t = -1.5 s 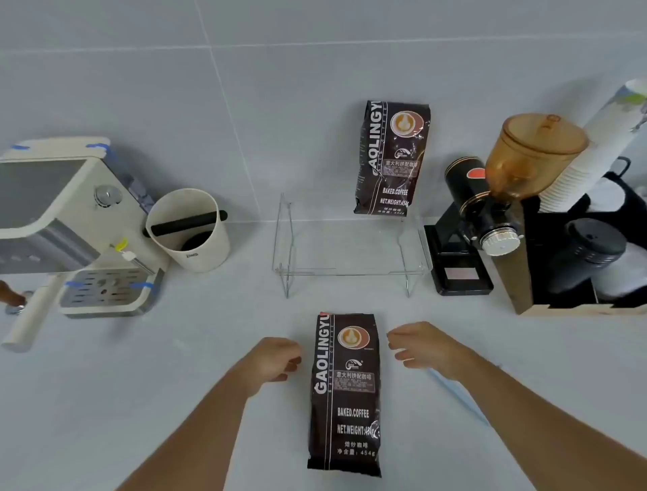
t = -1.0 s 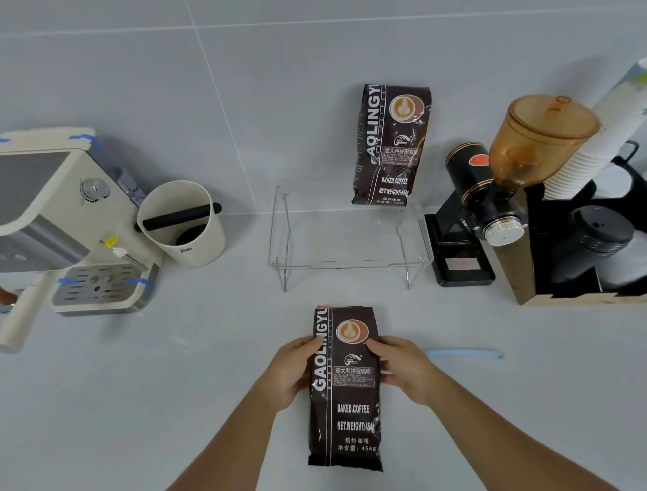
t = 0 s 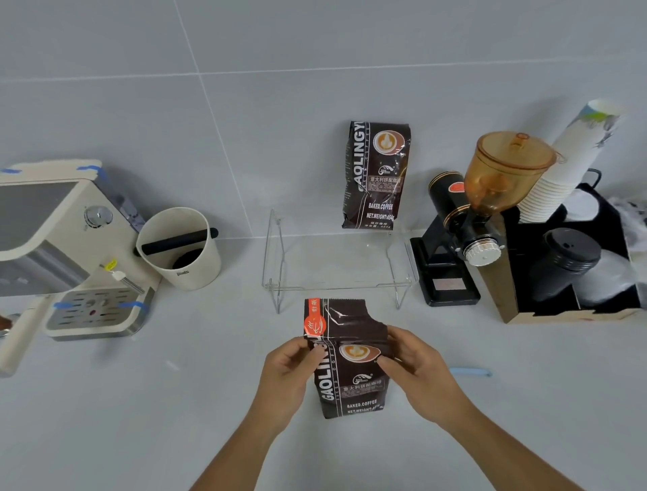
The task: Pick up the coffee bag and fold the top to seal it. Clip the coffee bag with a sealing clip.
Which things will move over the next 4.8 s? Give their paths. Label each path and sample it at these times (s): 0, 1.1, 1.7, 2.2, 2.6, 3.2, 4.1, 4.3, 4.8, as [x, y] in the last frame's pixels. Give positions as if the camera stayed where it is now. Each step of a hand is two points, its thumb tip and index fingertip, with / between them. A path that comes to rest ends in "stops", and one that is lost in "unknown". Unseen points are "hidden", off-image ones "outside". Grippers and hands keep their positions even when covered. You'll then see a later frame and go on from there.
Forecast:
dark brown coffee bag: [348, 362] [347, 357] [345, 363] [345, 368] [348, 367] [350, 376] [353, 371] stops
light blue sealing clip: [469, 372] [469, 372] [469, 372] [469, 372] [469, 372] [469, 372] [469, 372] [469, 372] [457, 394]
left hand: [320, 349]/[328, 344] [311, 325]/[312, 348] [315, 336]/[319, 314] [318, 335]/[326, 341] [328, 360]/[331, 330] [333, 355]/[341, 356] [324, 352]/[335, 354] [322, 355]/[331, 352] [309, 353]/[318, 346]
right hand: [381, 360]/[373, 331] [379, 329]/[374, 341] [356, 331]/[349, 318] [360, 330]/[353, 334] [354, 324]/[350, 324] [362, 355]/[350, 349] [442, 336]/[432, 325] [467, 363]/[458, 349] [471, 375]/[470, 382]

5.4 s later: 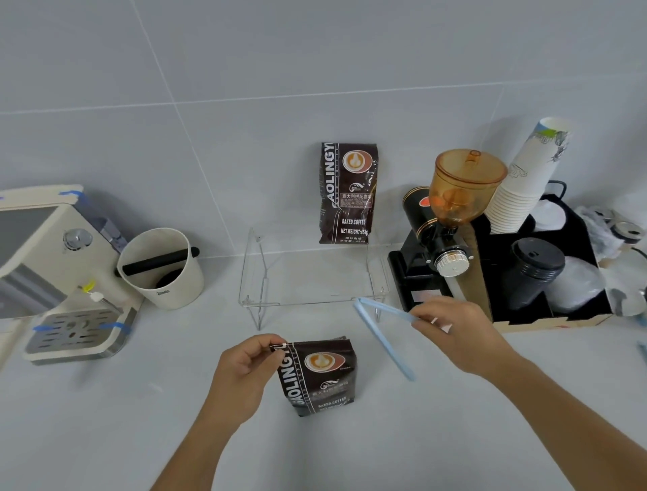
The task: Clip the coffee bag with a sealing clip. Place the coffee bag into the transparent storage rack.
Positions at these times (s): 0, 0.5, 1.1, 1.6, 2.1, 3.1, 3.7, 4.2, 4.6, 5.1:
dark brown coffee bag: [317, 376] [317, 372] [315, 373] [314, 377] [317, 380] [316, 382] [317, 374] [318, 371] [310, 351] [283, 272]
light blue sealing clip: [382, 326] [275, 348] [279, 360] [293, 356] [312, 357] [305, 358] [303, 350] [306, 343] [293, 316] [248, 223]
left hand: [278, 356]/[286, 348] [279, 353]/[283, 329] [278, 356]/[280, 329] [280, 358]/[279, 331] [308, 350]/[312, 326] [304, 356]/[303, 335] [290, 383]/[289, 350] [291, 384]/[295, 365] [280, 363]/[284, 347] [249, 290]/[253, 272]
right hand: [416, 325]/[410, 323] [330, 319]/[324, 317] [324, 329]/[316, 328] [332, 380]/[325, 325] [341, 359]/[343, 349] [344, 355]/[345, 353] [344, 373]/[337, 348] [346, 377]/[342, 357] [338, 354]/[329, 344] [317, 279]/[307, 268]

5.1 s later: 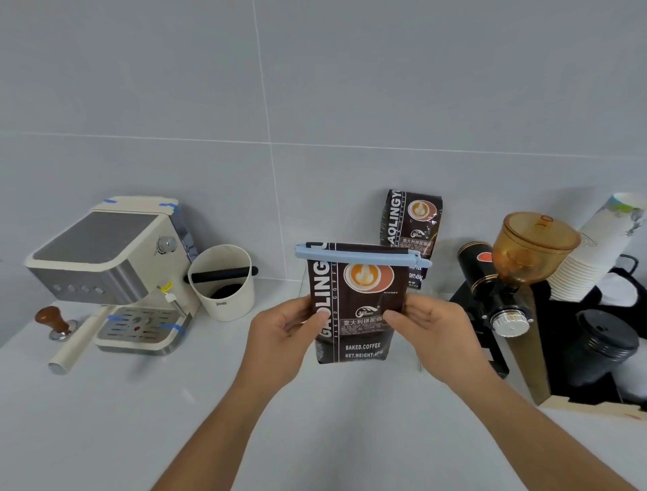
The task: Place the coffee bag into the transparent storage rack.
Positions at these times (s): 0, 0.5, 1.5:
dark brown coffee bag: [356, 303] [346, 223] [338, 232]
light blue sealing clip: [362, 256] [347, 177] [341, 198]
left hand: [321, 314]/[329, 297] [315, 231]/[324, 216] [321, 244]/[324, 224]
right hand: [385, 314]/[382, 302] [372, 232]/[367, 215] [355, 240]/[349, 227]

